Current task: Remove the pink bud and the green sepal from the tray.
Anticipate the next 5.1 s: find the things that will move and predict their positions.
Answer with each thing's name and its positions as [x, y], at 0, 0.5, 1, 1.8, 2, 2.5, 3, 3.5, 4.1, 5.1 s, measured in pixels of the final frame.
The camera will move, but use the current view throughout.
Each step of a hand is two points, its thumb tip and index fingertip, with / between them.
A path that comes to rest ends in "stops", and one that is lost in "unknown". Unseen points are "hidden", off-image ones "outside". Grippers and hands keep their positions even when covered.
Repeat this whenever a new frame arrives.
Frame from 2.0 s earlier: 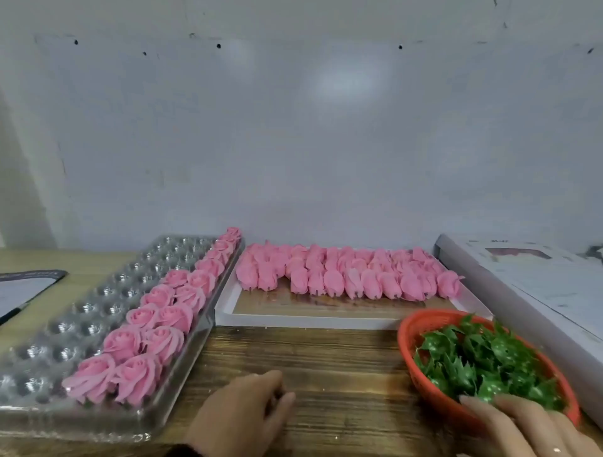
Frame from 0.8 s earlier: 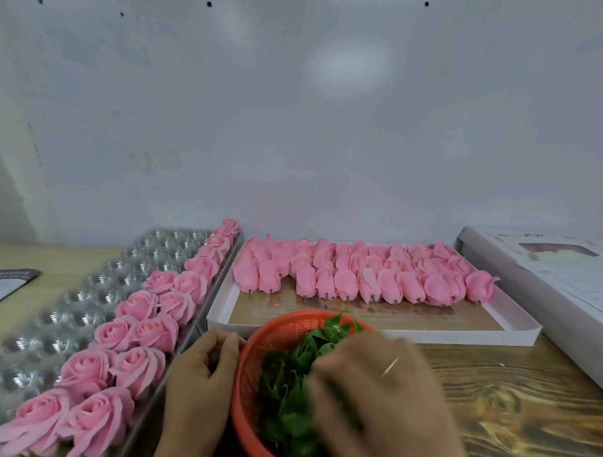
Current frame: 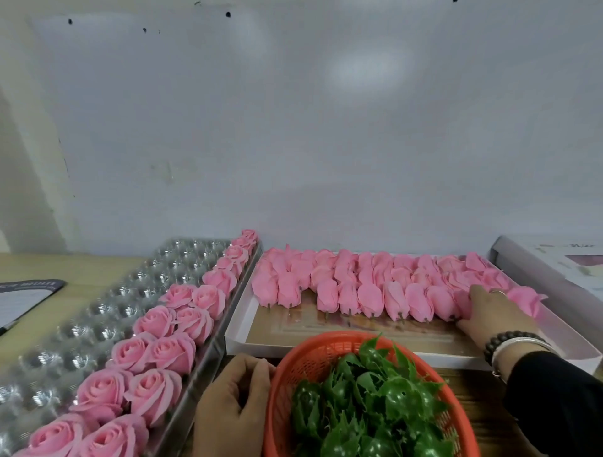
pink rose bud: [464, 303] [462, 303] [448, 288] [398, 284] [373, 296] [352, 315] [364, 343] [394, 353] [320, 329] [321, 333]
left hand: [267, 366]/[283, 384] [275, 367]/[292, 388] [263, 355]/[283, 366] [409, 334]/[410, 324] [376, 315]/[361, 330] [345, 310]/[341, 312] [353, 325]/[361, 321] [389, 336]/[382, 328] [350, 310]/[358, 315] [364, 323]/[364, 307]
right hand: [460, 313]/[467, 298] [460, 299]/[467, 300] [431, 301]/[448, 298] [378, 304]/[377, 287] [363, 323]/[355, 299] [349, 335]/[346, 331] [360, 361]/[340, 316] [385, 340]/[372, 333] [368, 314]/[373, 317] [362, 336]/[346, 294]

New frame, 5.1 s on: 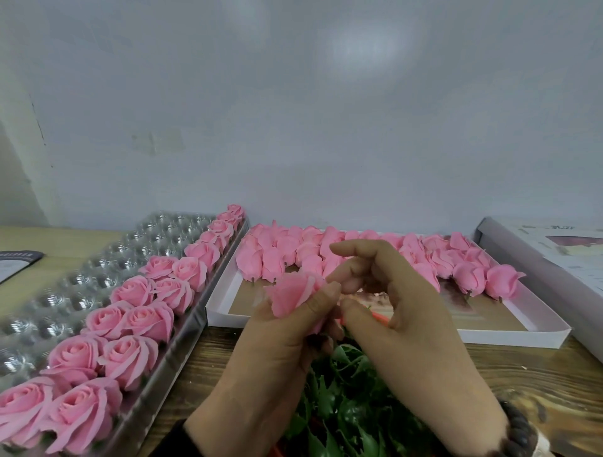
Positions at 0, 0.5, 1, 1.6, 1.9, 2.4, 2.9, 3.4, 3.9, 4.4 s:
pink rose bud: [296, 298] [279, 294] [287, 288] [312, 299] [320, 305] [344, 322] [357, 340] [361, 308] [379, 318] [381, 319]
left hand: [340, 288]/[343, 276] [325, 281]/[329, 276] [352, 286]/[340, 285] [355, 320]/[344, 283] [366, 326]/[362, 288] [385, 364]/[374, 304] [405, 402]/[355, 253] [315, 348]/[297, 342] [342, 364]/[365, 319] [354, 393]/[348, 358]
right hand: [338, 302]/[321, 258] [295, 332]/[316, 295] [313, 315]/[314, 302] [319, 328]/[317, 273] [322, 308]/[321, 280] [335, 334]/[301, 283] [338, 346]/[335, 330] [365, 309]/[361, 297] [382, 315]/[382, 309] [380, 315]/[377, 301]

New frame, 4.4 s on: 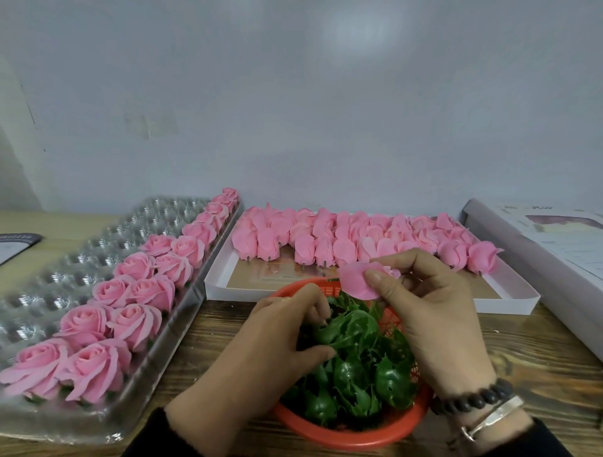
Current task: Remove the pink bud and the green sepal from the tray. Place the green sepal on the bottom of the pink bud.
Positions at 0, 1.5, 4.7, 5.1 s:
pink rose bud: [364, 280] [340, 291] [241, 300] [251, 305]
green plastic sepal: hidden [307, 284] [263, 323] [275, 329]
left hand: [341, 348]/[336, 317] [302, 298]/[326, 267] [271, 285]/[282, 303] [283, 289]/[288, 307]
right hand: [362, 276]/[361, 265] [328, 296]/[335, 278] [437, 263]/[436, 241] [263, 351]/[282, 318]

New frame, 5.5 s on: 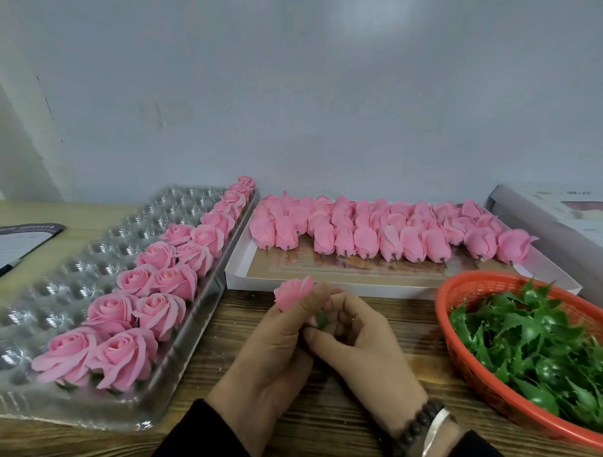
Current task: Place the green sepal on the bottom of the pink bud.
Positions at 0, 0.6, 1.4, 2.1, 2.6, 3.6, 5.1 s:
pink rose bud: [295, 298] [298, 296] [323, 313] [312, 308] [321, 328] [329, 319] [335, 327]
left hand: [342, 296]/[347, 298] [346, 297]/[347, 299] [342, 326]/[317, 241] [345, 318]/[343, 330] [349, 356]/[353, 350] [361, 332]/[363, 335] [355, 338]/[359, 342]
right hand: [297, 334]/[309, 321] [309, 335]/[301, 319] [305, 341]/[312, 313] [299, 323]/[312, 273] [300, 331]/[299, 326] [340, 279]/[312, 268] [297, 328]/[263, 298]

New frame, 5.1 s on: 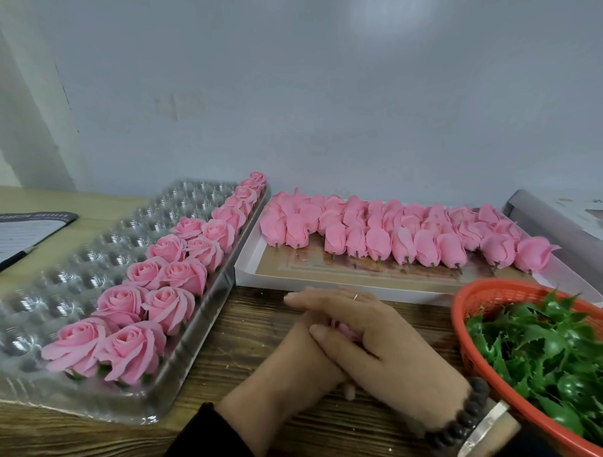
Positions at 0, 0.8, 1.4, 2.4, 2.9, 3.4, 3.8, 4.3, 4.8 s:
pink rose bud: [347, 331] [349, 326] [360, 319] [360, 327] [356, 333] [364, 328] [363, 329] [362, 331] [348, 324]
left hand: [366, 342]/[371, 347] [370, 335]/[385, 323] [377, 332]/[387, 316] [359, 315]/[385, 306] [375, 350]/[380, 343] [370, 314]/[383, 333] [344, 317]/[372, 319] [380, 330]/[401, 327] [362, 333]/[383, 330]
right hand: [308, 329]/[275, 297] [303, 333]/[286, 277] [321, 310]/[303, 300] [320, 305]/[295, 304] [322, 322]/[291, 298] [330, 303]/[302, 301] [322, 321]/[288, 313] [327, 311]/[302, 303] [313, 336]/[299, 292]

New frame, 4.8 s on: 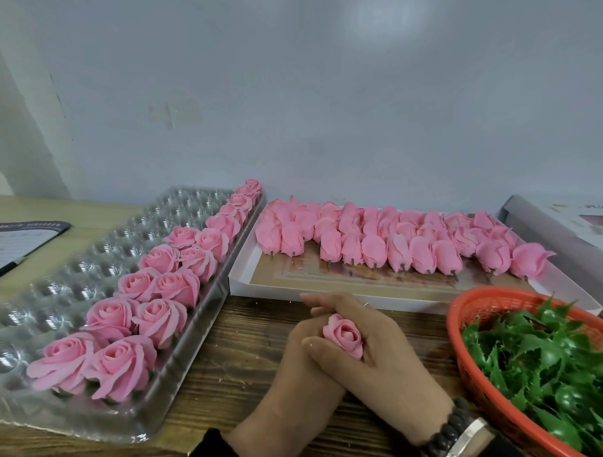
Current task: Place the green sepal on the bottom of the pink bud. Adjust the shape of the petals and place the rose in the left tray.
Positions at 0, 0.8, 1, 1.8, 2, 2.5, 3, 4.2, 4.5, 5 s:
pink rose bud: [343, 336] [351, 337] [342, 339] [321, 317] [288, 302] [299, 303] [319, 312] [343, 340] [337, 342] [355, 349]
left hand: [358, 344]/[378, 342] [361, 334]/[382, 325] [373, 355]/[384, 340] [366, 326]/[371, 312] [350, 300]/[339, 301] [349, 308]/[358, 296] [346, 320]/[353, 306] [373, 351]/[361, 311] [371, 348]/[356, 309] [362, 342]/[377, 342]
right hand: [307, 351]/[292, 304] [322, 323]/[294, 311] [325, 320]/[298, 286] [352, 297]/[329, 290] [334, 327]/[331, 307] [298, 344]/[299, 311] [337, 310]/[325, 302] [349, 300]/[342, 328] [331, 313]/[330, 337] [320, 321]/[294, 316]

